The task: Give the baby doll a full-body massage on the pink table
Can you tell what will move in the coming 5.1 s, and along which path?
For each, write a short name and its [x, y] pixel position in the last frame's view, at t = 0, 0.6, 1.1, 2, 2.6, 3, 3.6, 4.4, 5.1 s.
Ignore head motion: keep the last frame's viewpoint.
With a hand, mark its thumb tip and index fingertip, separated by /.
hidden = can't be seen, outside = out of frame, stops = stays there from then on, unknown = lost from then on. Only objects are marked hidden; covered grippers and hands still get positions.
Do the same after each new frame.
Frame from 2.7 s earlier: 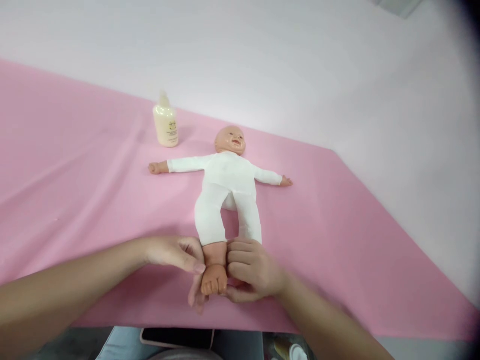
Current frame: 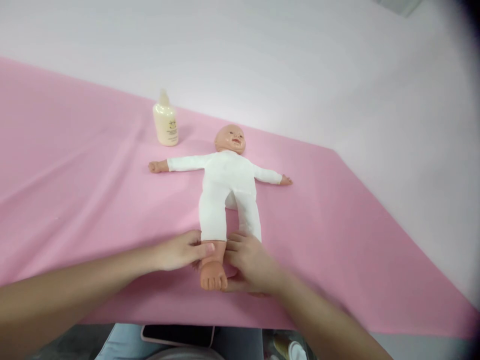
left hand: [219, 244]/[210, 260] [212, 241]/[199, 272] [211, 267]/[188, 310] [214, 246]/[218, 245] [221, 255]/[225, 243] [218, 230]/[212, 197] [213, 227]/[202, 187] [208, 228]/[217, 220] [214, 241]/[228, 230]
right hand: [210, 283]/[214, 265] [216, 279]/[215, 277] [215, 278]/[224, 275] [218, 280]/[222, 278] [219, 286]/[215, 271] [213, 290]/[221, 281] [223, 246]/[223, 248] [230, 231]/[234, 205] [226, 288]/[220, 248]

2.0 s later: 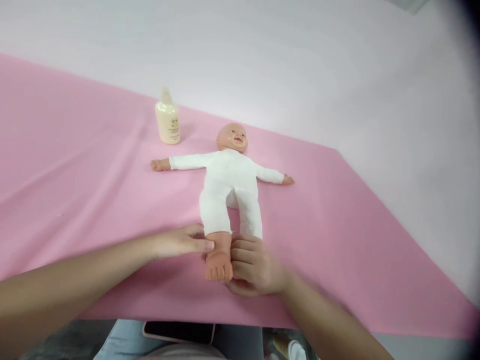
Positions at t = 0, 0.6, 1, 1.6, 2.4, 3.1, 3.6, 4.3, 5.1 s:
left hand: [216, 244]/[220, 243] [223, 253]/[227, 241] [220, 228]/[214, 196] [215, 225]/[204, 185] [210, 226]/[219, 218] [217, 239]/[230, 228] [221, 264]/[238, 263] [223, 273]/[237, 278] [226, 287]/[247, 281]
right hand: [220, 277]/[224, 276] [221, 283]/[217, 268] [215, 287]/[223, 278] [225, 244]/[225, 246] [232, 229]/[236, 204] [228, 286]/[222, 246] [236, 269]/[243, 246] [241, 273]/[243, 259] [249, 261]/[242, 262]

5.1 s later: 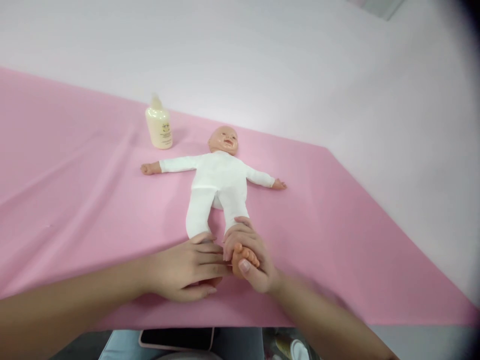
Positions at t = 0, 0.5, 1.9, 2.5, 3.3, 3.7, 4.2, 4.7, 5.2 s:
left hand: [216, 287]/[237, 280] [215, 287]/[233, 281] [215, 278]/[221, 282] [216, 277]/[221, 283] [210, 272]/[225, 274] [205, 261]/[222, 264] [209, 246]/[222, 251] [212, 251]/[214, 261] [215, 248]/[216, 257]
right hand: [236, 259]/[230, 261] [229, 260]/[229, 263] [233, 257]/[219, 262] [232, 259]/[228, 273] [211, 284]/[218, 254] [227, 244]/[220, 234] [225, 257]/[232, 246] [232, 275]/[227, 267] [230, 271]/[218, 266]

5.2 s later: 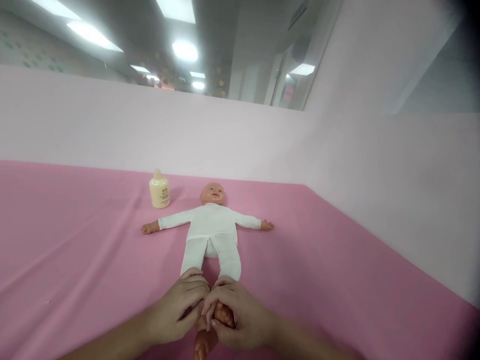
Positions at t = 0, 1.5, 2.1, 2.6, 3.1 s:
left hand: [205, 301]/[206, 312] [207, 352]/[204, 353] outside outside unknown
right hand: [220, 325]/[207, 319] [201, 355]/[218, 344] [205, 358]/[230, 353] [208, 311]/[205, 336] [234, 255]/[234, 258]

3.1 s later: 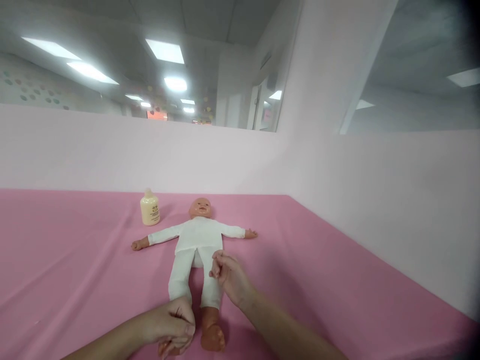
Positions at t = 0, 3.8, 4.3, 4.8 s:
right hand: [215, 257]/[215, 260] [217, 259]/[217, 240] [217, 261]/[225, 237] [223, 262]/[222, 236]

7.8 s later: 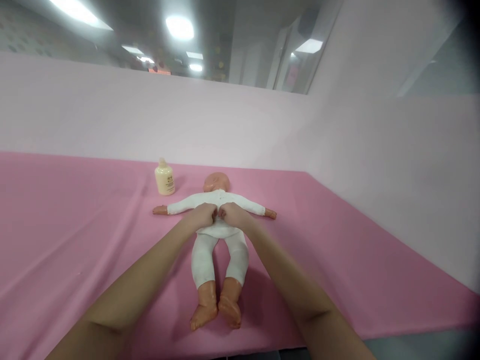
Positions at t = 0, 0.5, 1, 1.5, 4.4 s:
left hand: [212, 219]/[216, 217] [217, 206]/[214, 193] [213, 228]/[215, 221] [211, 219]/[213, 216] [214, 201]/[202, 184]
right hand: [223, 214]/[218, 217] [222, 204]/[221, 198] [223, 225]/[219, 226] [227, 214]/[222, 215] [226, 200]/[241, 186]

